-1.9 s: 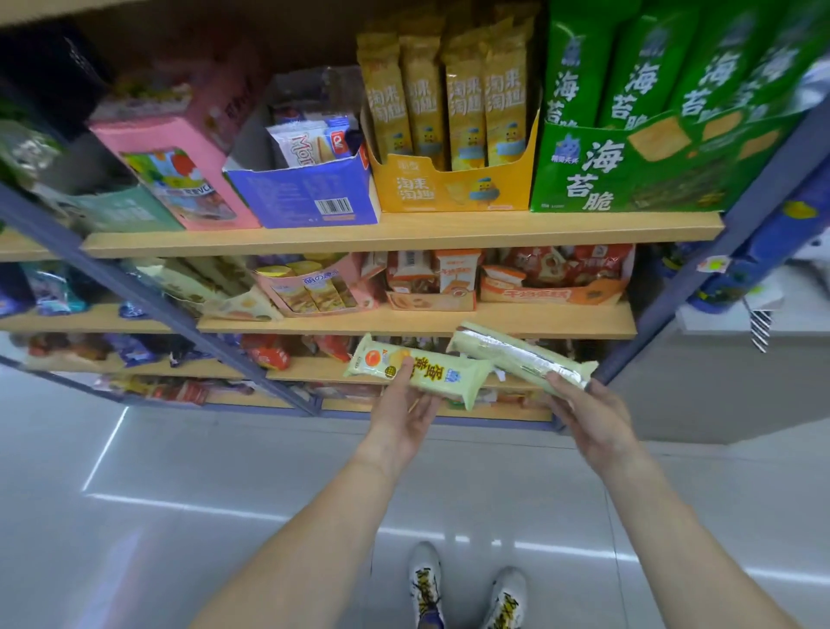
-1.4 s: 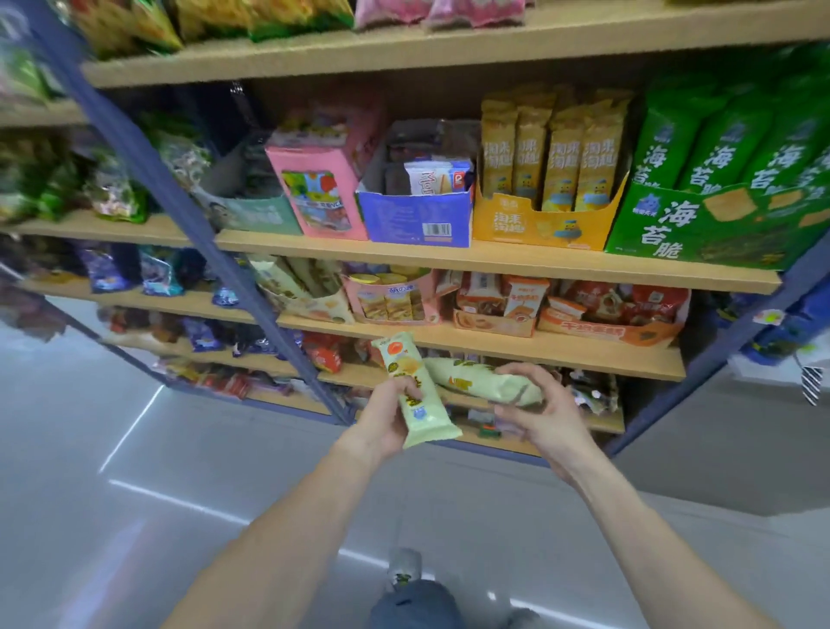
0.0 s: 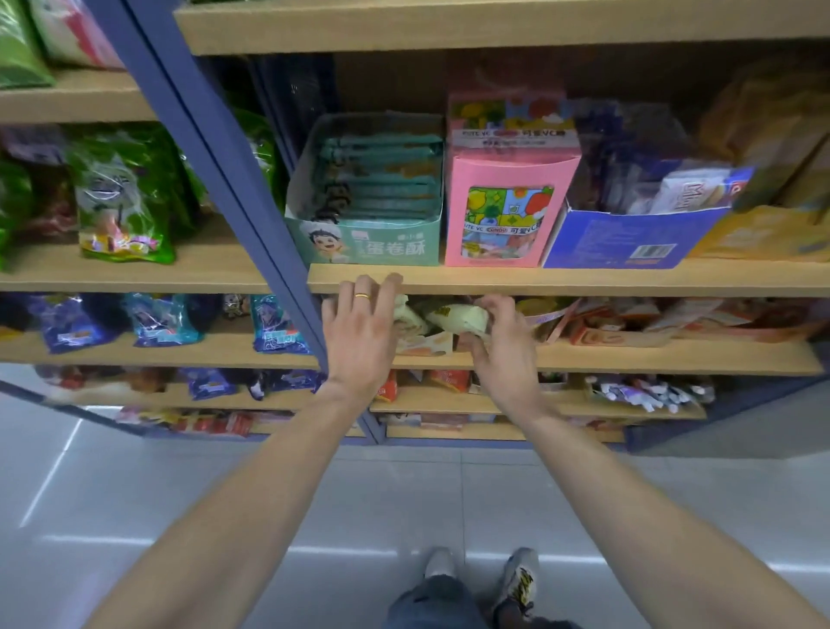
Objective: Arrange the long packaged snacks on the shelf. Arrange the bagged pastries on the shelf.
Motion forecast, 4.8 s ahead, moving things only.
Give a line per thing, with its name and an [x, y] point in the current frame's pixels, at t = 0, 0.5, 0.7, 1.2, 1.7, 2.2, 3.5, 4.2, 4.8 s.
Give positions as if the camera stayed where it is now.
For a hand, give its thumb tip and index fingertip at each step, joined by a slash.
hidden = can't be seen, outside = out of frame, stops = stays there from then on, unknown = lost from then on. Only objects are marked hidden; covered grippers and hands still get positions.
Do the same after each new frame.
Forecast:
pale green long snack pack: [407, 316] [358, 313] [357, 311] [368, 310] stops
pale green long snack pack: [460, 319] [445, 315] [441, 318] [439, 305] stops
white and orange cake packet: [635, 302] [635, 302] [635, 302] [635, 302] [635, 302] [635, 302] [635, 302] [635, 302] [663, 332]
left hand: [383, 323]/[386, 284] [393, 342]/[405, 302] [400, 348]/[407, 303] [385, 360]/[405, 308] [488, 380]/[496, 331] [682, 393]/[691, 354] [668, 349]/[661, 330] [648, 346]/[641, 340] [621, 341]/[614, 332]
right hand: [470, 338]/[479, 304] [457, 326]/[458, 307] [468, 320]/[458, 302] [469, 334]/[463, 297] [548, 375]/[555, 337] [764, 381]/[772, 348] [690, 347]/[710, 336] [688, 345]/[715, 329] [669, 347]/[684, 333]

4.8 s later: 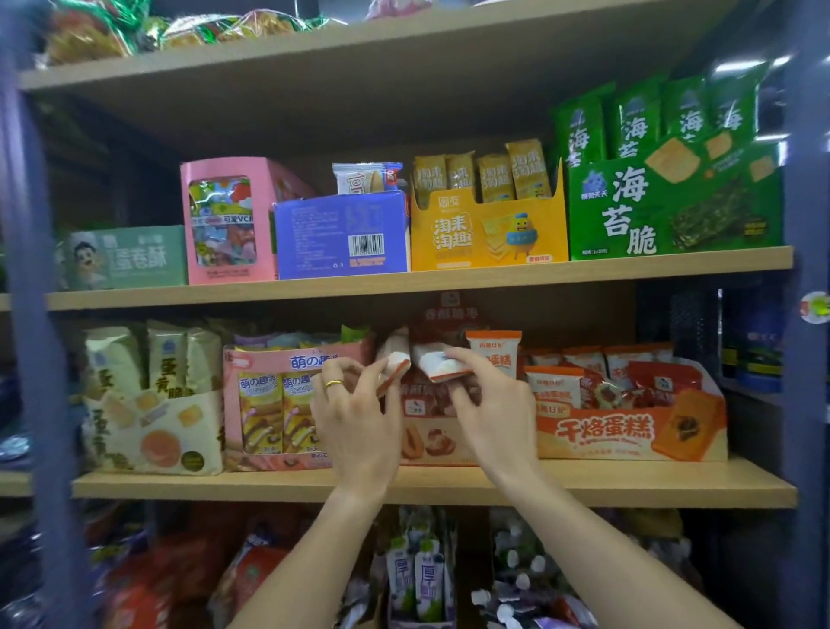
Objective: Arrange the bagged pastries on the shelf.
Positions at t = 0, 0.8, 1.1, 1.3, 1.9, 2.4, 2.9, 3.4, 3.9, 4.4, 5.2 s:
white and orange cake packet: [393, 359] [478, 435] [507, 444] [514, 448] [536, 448] [542, 454] [452, 448] [393, 443] [465, 463] [498, 440] [463, 436]
white and orange cake packet: [440, 363] [539, 443] [553, 458] [574, 469] [600, 484] [616, 463] [517, 445] [450, 434] [500, 455] [518, 440] [476, 430]
white and orange cake packet: [494, 355] [494, 355] [494, 355] [494, 355] [494, 355] [494, 355] [494, 355] [487, 341] [537, 466] [565, 467] [514, 461]
left hand: [390, 379]/[379, 366] [495, 482]/[459, 466] [502, 471]/[498, 465] [492, 465]/[520, 477] [560, 486]/[544, 473] [570, 434]/[561, 421] [514, 473]/[488, 448] [448, 459]/[428, 439] [507, 465]/[500, 451] [583, 459]/[543, 437] [534, 460]/[516, 453]
right hand: [448, 377]/[448, 344] [548, 400]/[544, 402] [563, 410]/[554, 407] [576, 417]/[567, 415] [617, 435]/[609, 435] [605, 413]/[595, 418] [524, 386]/[518, 394] [496, 345]/[507, 327] [538, 449]/[539, 436] [575, 452]/[580, 435] [556, 393]/[572, 376]

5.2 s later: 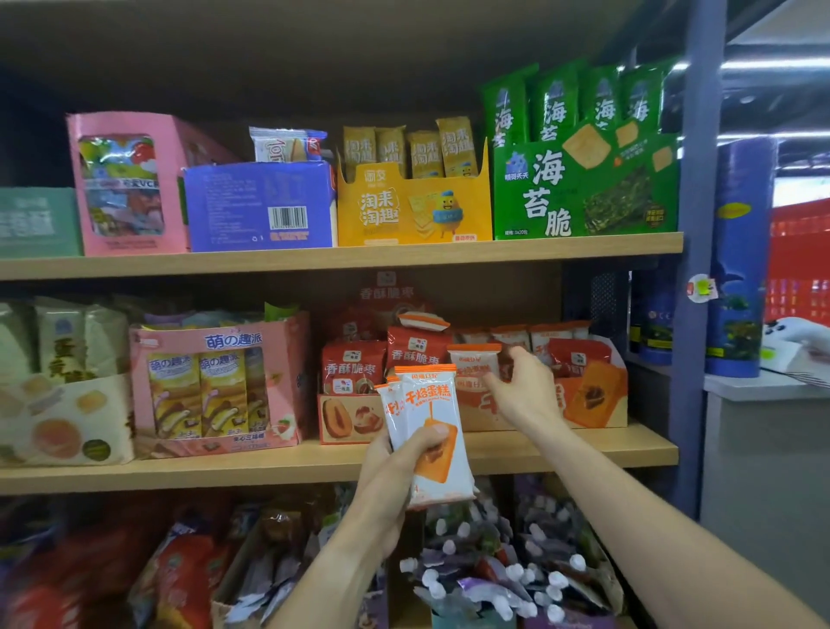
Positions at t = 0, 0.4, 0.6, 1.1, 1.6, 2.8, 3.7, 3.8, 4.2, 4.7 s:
white and orange cake packet: [390, 412] [383, 415] [388, 422] [369, 438] [368, 460] [344, 446] [392, 448] [400, 445] [380, 427] [303, 441]
white and orange cake packet: [433, 434] [426, 436] [429, 444] [416, 474] [413, 485] [393, 464] [434, 483] [441, 481] [428, 460] [351, 476]
white and orange cake packet: [475, 363] [511, 361] [498, 421] [481, 449] [461, 464] [437, 448] [479, 471] [491, 476] [474, 454] [405, 465]
white and orange cake packet: [423, 320] [423, 320] [423, 320] [423, 320] [423, 320] [463, 418] [508, 468] [516, 473] [496, 460] [425, 470]
left hand: [450, 432]/[437, 426] [442, 435]/[428, 423] [447, 446]/[441, 434] [432, 478]/[424, 454] [433, 479]/[432, 463] [418, 461]/[411, 445] [465, 493]/[470, 458] [473, 494]/[469, 460] [450, 463]/[444, 443] [371, 479]/[380, 458]
right hand: [480, 369]/[496, 353] [529, 330]/[525, 327] [502, 381]/[493, 380] [487, 410]/[482, 397] [456, 425]/[441, 421] [481, 437]/[503, 388] [543, 487]/[522, 444] [543, 404]/[536, 383] [508, 373]/[507, 365] [458, 322]/[465, 314]

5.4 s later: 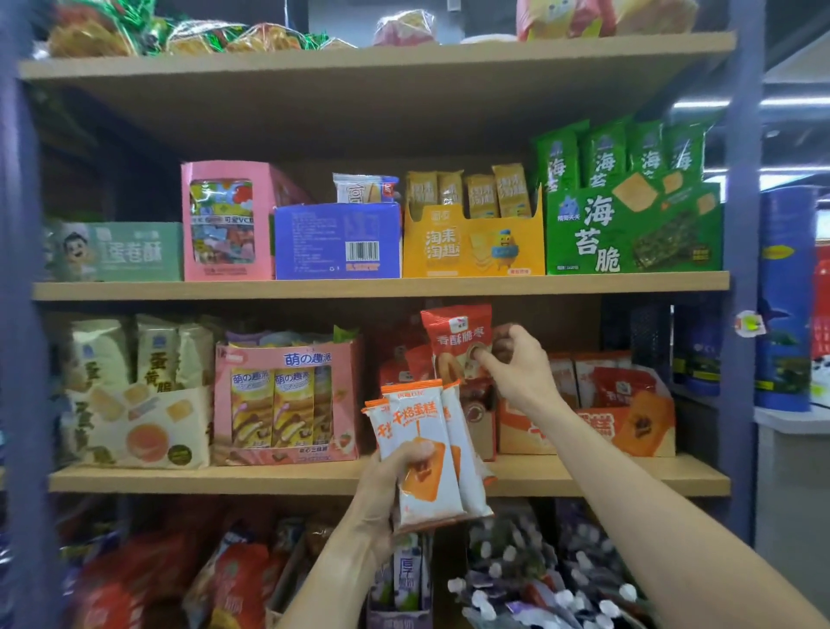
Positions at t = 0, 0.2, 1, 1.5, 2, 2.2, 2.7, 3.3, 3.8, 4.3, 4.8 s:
white and orange cake packet: [380, 428] [372, 438] [355, 448] [356, 449] [352, 458] [369, 454] [438, 445] [437, 438] [348, 453] [304, 461] [302, 460]
white and orange cake packet: [423, 454] [414, 470] [396, 482] [396, 483] [392, 492] [408, 498] [478, 485] [482, 470] [393, 482] [349, 490] [344, 494]
white and orange cake packet: [464, 449] [456, 471] [439, 482] [438, 483] [436, 493] [453, 500] [521, 489] [524, 470] [440, 478] [395, 484] [390, 490]
white and orange cake packet: [482, 467] [472, 490] [455, 487] [456, 493] [453, 497] [469, 500] [536, 500] [542, 480] [456, 479] [413, 487] [405, 498]
red date snack bag: [458, 345] [465, 353] [464, 373] [463, 366] [449, 387] [467, 388] [482, 377] stops
red date snack bag: [622, 386] [622, 386] [622, 386] [622, 386] [622, 386] [622, 386] [607, 383] [567, 377] [449, 343] [402, 360] [409, 365]
left hand: [444, 453]/[435, 440] [432, 480]/[429, 457] [413, 490]/[408, 465] [416, 496]/[410, 466] [412, 503]/[408, 477] [427, 506]/[423, 477] [500, 494]/[485, 466] [505, 478]/[486, 450] [419, 491]/[408, 464] [372, 497]/[370, 471] [360, 503]/[363, 475]
right hand: [474, 348]/[486, 339] [480, 361]/[490, 348] [459, 396]/[467, 396] [446, 393]/[464, 353] [440, 404]/[453, 367] [473, 406]/[474, 373] [617, 399]/[634, 394] [584, 377]/[570, 358] [458, 331]/[463, 320] [413, 365]/[421, 353] [419, 375]/[427, 354]

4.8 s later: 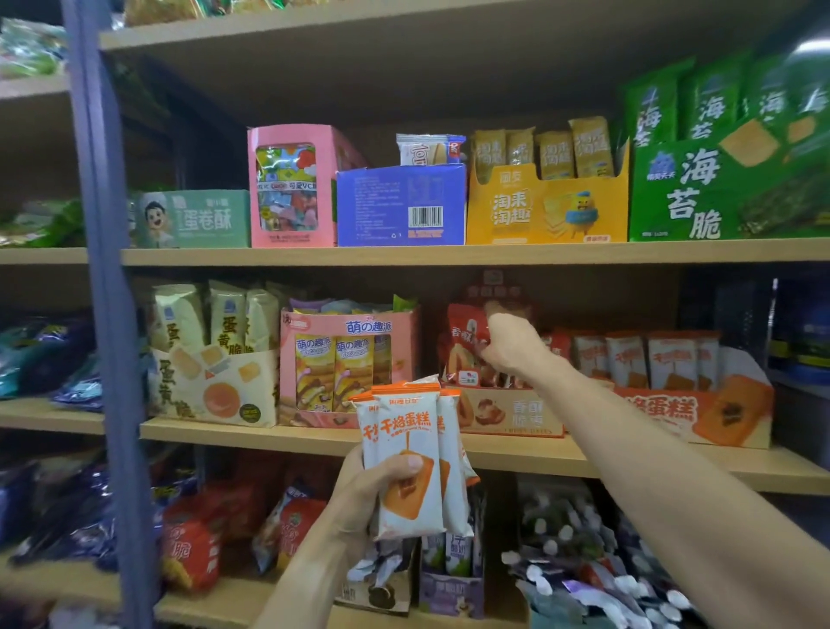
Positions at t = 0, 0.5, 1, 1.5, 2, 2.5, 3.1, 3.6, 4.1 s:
white and orange cake packet: [367, 425] [370, 426] [372, 426] [380, 421] [430, 422] [528, 401] stops
white and orange cake packet: [409, 460] [411, 461] [412, 460] [421, 452] [469, 467] [577, 432] stops
white and orange cake packet: [454, 460] [458, 460] [458, 458] [470, 453] [528, 474] [630, 437] [629, 439] [630, 431] [630, 432]
white and orange cake packet: [469, 469] [473, 467] [475, 468] [484, 458] [518, 402] [637, 328] [602, 354] [602, 354] [634, 330]
left hand: [427, 471]/[425, 444] [430, 473]/[428, 445] [432, 471]/[429, 445] [449, 470]/[441, 440] [500, 481]/[490, 444] [601, 436]/[569, 412] [604, 440]/[571, 418] [596, 428]/[572, 411] [597, 430]/[570, 411]
right hand: [478, 348]/[487, 327] [458, 394]/[460, 370] [463, 395]/[454, 360] [471, 375]/[472, 333] [506, 432]/[509, 406] [641, 337]/[648, 327] [641, 368]/[647, 350] [609, 372]/[599, 317] [633, 355]/[656, 326]

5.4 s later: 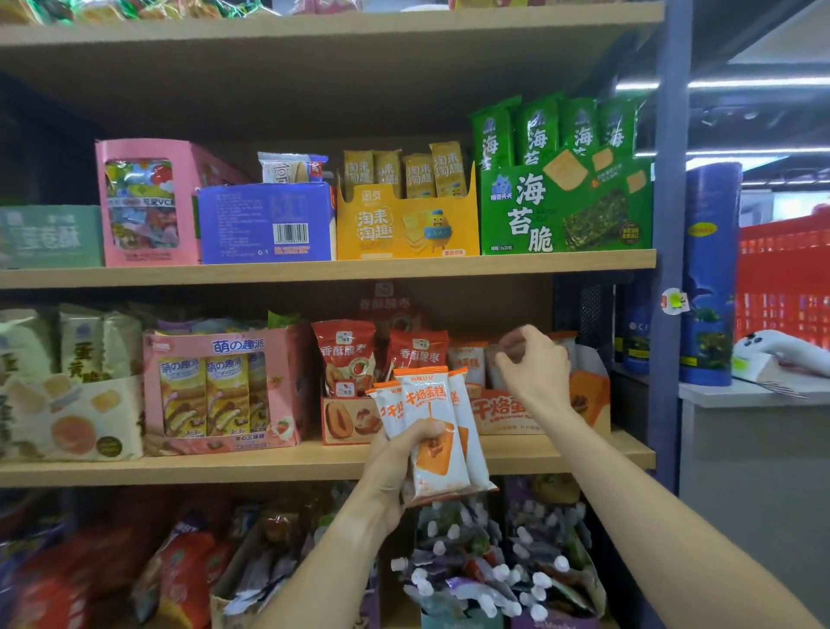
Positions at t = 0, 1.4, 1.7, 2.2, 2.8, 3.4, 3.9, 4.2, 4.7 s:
white and orange cake packet: [389, 411] [429, 396] [435, 400] [474, 377] [505, 341] [517, 363] stops
white and orange cake packet: hidden [463, 425] [469, 430] [510, 411] [552, 348] [557, 355] [564, 360] stops
white and orange cake packet: [469, 429] [561, 337] [548, 352] [577, 354] hidden hidden hidden hidden hidden
red date snack bag: [416, 351] [416, 351] [416, 351] [416, 351] [416, 351] [416, 351] [408, 363] [404, 364] [413, 359]
left hand: [447, 429]/[435, 415] [505, 403]/[486, 407] [509, 411]/[483, 412] [550, 413]/[527, 389] [502, 340]/[499, 321] [502, 366]/[497, 345] [360, 386]/[356, 371] [365, 400]/[364, 386] [340, 366]/[346, 355]
right hand: [496, 352]/[504, 344] [563, 339]/[560, 338] [561, 357]/[564, 351] [517, 397]/[515, 402] [567, 351]/[573, 343] [550, 350]/[559, 339] [416, 363]/[430, 336] [410, 366]/[428, 338] [359, 404]/[353, 383]

